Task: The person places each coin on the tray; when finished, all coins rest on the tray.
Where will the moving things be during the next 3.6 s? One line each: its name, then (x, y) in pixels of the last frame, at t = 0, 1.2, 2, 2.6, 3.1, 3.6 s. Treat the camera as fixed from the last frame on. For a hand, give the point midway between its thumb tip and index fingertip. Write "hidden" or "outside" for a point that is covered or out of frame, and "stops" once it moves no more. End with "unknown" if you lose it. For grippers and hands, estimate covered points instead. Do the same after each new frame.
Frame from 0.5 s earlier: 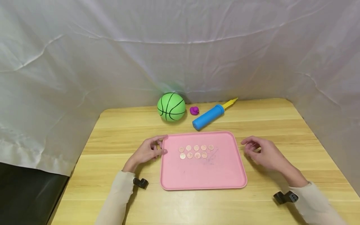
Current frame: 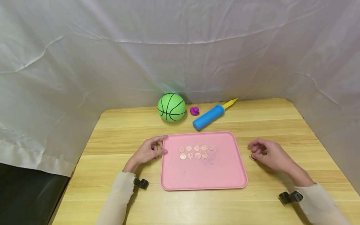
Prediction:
small copper coin: (252, 157) (253, 157) (241, 148) (220, 148) (212, 154) (211, 153)
right hand: (251, 151) (249, 155) (241, 150) (223, 150) (214, 153) (216, 148)

